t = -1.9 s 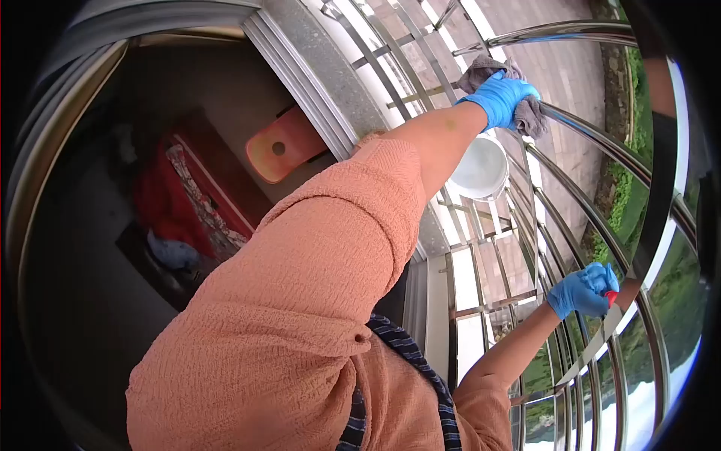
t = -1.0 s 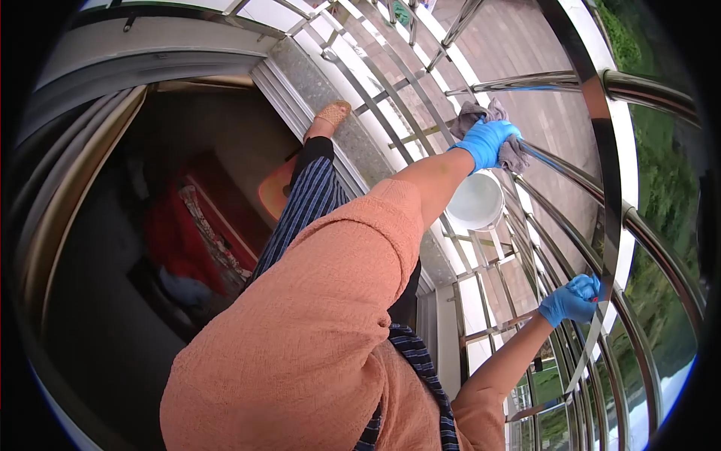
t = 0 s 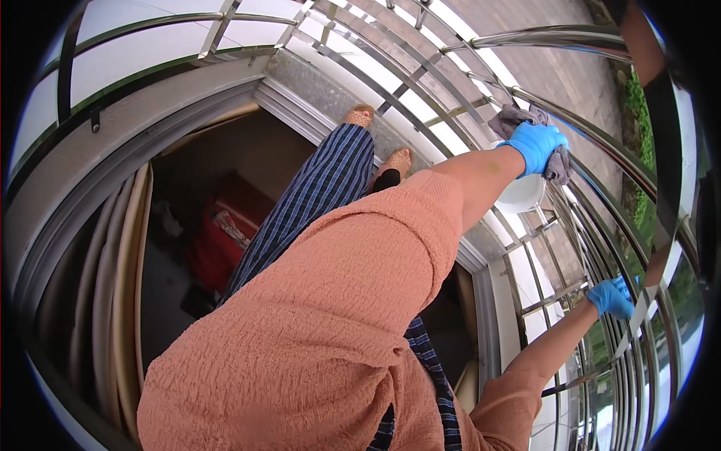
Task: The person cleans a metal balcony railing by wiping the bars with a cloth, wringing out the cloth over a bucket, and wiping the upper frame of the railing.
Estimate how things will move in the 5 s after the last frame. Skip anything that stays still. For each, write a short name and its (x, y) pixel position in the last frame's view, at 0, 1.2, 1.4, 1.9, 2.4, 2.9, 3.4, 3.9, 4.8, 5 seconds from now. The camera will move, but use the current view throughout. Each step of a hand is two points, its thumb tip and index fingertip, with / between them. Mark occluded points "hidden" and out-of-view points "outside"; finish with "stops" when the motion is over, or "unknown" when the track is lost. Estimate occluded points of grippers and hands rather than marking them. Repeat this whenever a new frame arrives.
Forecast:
gray-purple cleaning cloth: (534, 138) (532, 136) (533, 137) (550, 155) (548, 168) (544, 166) (538, 197) (624, 297) (626, 334) (632, 331)
left hand: (557, 158)/(563, 149) (553, 160)/(559, 151) (549, 160)/(557, 149) (545, 164)/(559, 149) (536, 182)/(561, 164) (539, 180)/(564, 162) (511, 199)/(550, 194) (517, 102)/(535, 81) (510, 111)/(512, 95) (512, 111)/(513, 95)
right hand: (635, 299)/(630, 297) (633, 290)/(623, 293) (633, 295)/(623, 295) (638, 297)/(627, 298) (637, 299)/(635, 291) (521, 182)/(550, 187) (541, 209)/(552, 204) (637, 298)/(633, 312) (643, 371)/(641, 381) (658, 349)/(655, 354)

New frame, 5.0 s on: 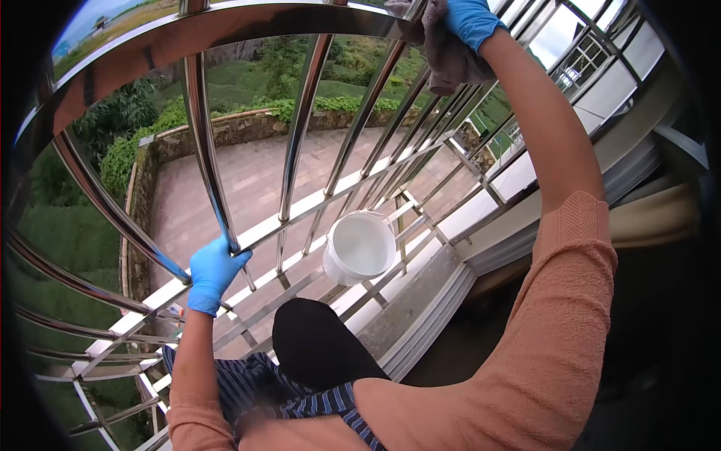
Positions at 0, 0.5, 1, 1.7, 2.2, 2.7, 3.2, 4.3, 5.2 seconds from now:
gray-purple cleaning cloth: (448, 51) (444, 45) (435, 54) (406, 104) (371, 76) (337, 173) (372, 103) (290, 117) (305, 158)
right hand: (443, 6)/(449, 6) (416, 3)/(428, 3) (452, 10)/(453, 11) (454, 64)/(463, 92) (336, 75)/(396, 71) (320, 175)/(332, 171) (402, 55)/(402, 50) (324, 53)/(326, 43) (279, 144)/(324, 104)

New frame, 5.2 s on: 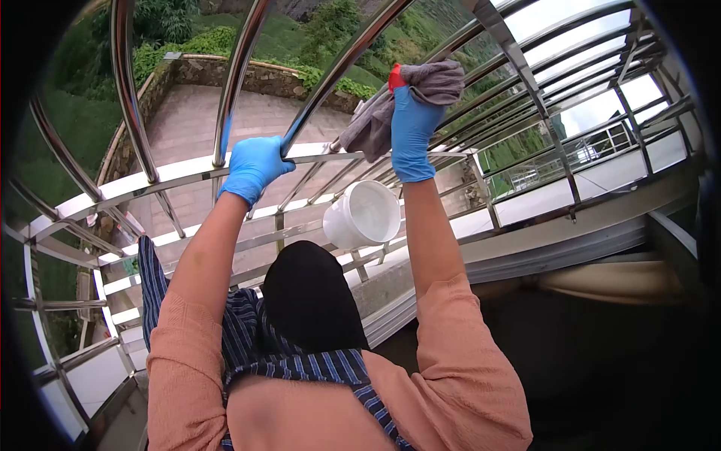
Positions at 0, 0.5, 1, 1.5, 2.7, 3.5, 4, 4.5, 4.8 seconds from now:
gray-purple cleaning cloth: (400, 101) (420, 63) (408, 73) (428, 65) (413, 101) (385, 43) (416, 73) (348, 46) (295, 121)
left hand: (291, 167)/(279, 156) (290, 166)/(276, 157) (291, 166)/(278, 156) (286, 165)/(275, 153) (289, 166)/(276, 156) (288, 167)/(277, 156) (293, 167)/(278, 156) (289, 169)/(277, 157) (290, 148)/(288, 131)
right hand: (391, 79)/(432, 71) (400, 45)/(459, 24) (432, 50)/(440, 51) (486, 46)/(465, 36) (414, 64)/(426, 54) (438, 0)/outside (511, 57)/(487, 39) (426, 12)/outside (313, 96)/(314, 87)

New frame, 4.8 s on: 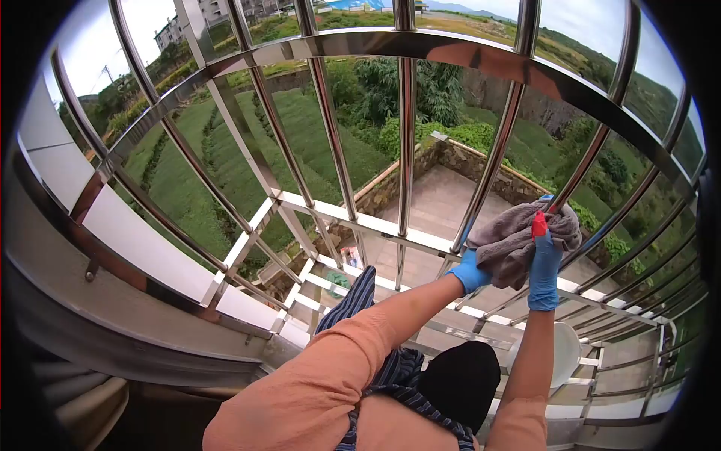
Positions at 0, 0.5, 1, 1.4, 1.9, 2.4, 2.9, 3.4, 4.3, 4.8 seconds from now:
gray-purple cleaning cloth: (518, 241) (537, 280) (496, 147) (469, 217) (496, 205) (553, 192) (538, 261) (430, 216) (429, 171) (452, 179)
left hand: (510, 263)/(513, 248) (505, 273)/(501, 262) (501, 280)/(499, 267) (505, 277)/(503, 256) (414, 204)/(402, 165) (430, 148)/(435, 138) (475, 251)/(478, 201) (311, 120)/(331, 102) (408, 65)/(402, 54) (440, 130)/(433, 100)
right hand: (536, 224)/(539, 217) (551, 261)/(555, 257) (522, 100)/(519, 99) (466, 207)/(491, 174) (521, 190)/(517, 174) (617, 174)/(620, 157) (605, 247)/(589, 209) (497, 278)/(514, 247) (470, 162)/(485, 142) (464, 178)/(477, 167)

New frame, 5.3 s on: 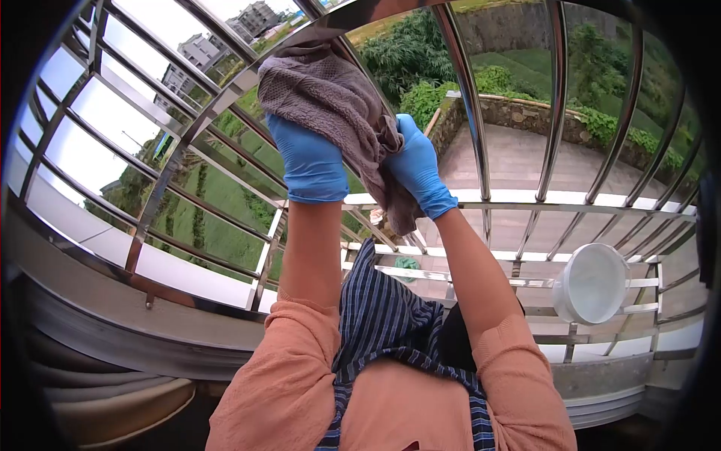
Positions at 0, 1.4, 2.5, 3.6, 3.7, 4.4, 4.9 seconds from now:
gray-purple cleaning cloth: (344, 122) (321, 157) (315, 137) (338, 144) (340, 145) (342, 144) (338, 131)
left hand: (268, 78)/(289, 54) (222, 109)/(231, 97) (226, 87)/(232, 76) (275, 72)/(283, 62) (283, 71)/(279, 65) (293, 96)/(289, 90) (278, 84)/(300, 84)
right hand: (376, 137)/(394, 128) (368, 99)/(365, 71) (362, 102)/(361, 84) (369, 112)/(371, 89) (371, 117)/(374, 92) (382, 131)/(389, 113) (387, 132)/(393, 120)

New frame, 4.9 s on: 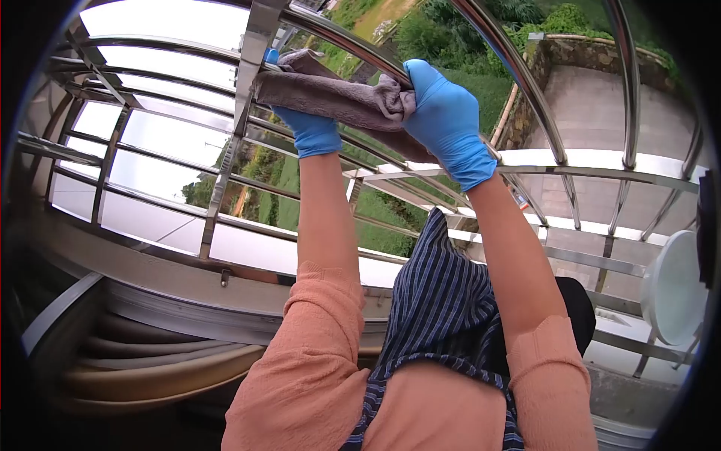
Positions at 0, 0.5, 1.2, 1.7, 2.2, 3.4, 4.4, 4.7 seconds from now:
gray-purple cleaning cloth: (349, 104) (353, 118) (356, 127) (357, 128) (370, 141) (358, 131) (371, 139) (342, 139)
left hand: (273, 74)/(295, 65) (288, 79)/(303, 68) (252, 105)/(264, 92) (251, 93)/(262, 80) (299, 110)/(296, 121) (275, 97)/(264, 89) (290, 113)/(272, 107) (259, 121)/(262, 116)
right hand: (408, 91)/(411, 75) (401, 93)/(405, 73) (380, 77)/(387, 67) (383, 79)/(386, 61) (381, 77)/(384, 61) (412, 96)/(407, 60) (403, 96)/(401, 58) (397, 100)/(391, 63)

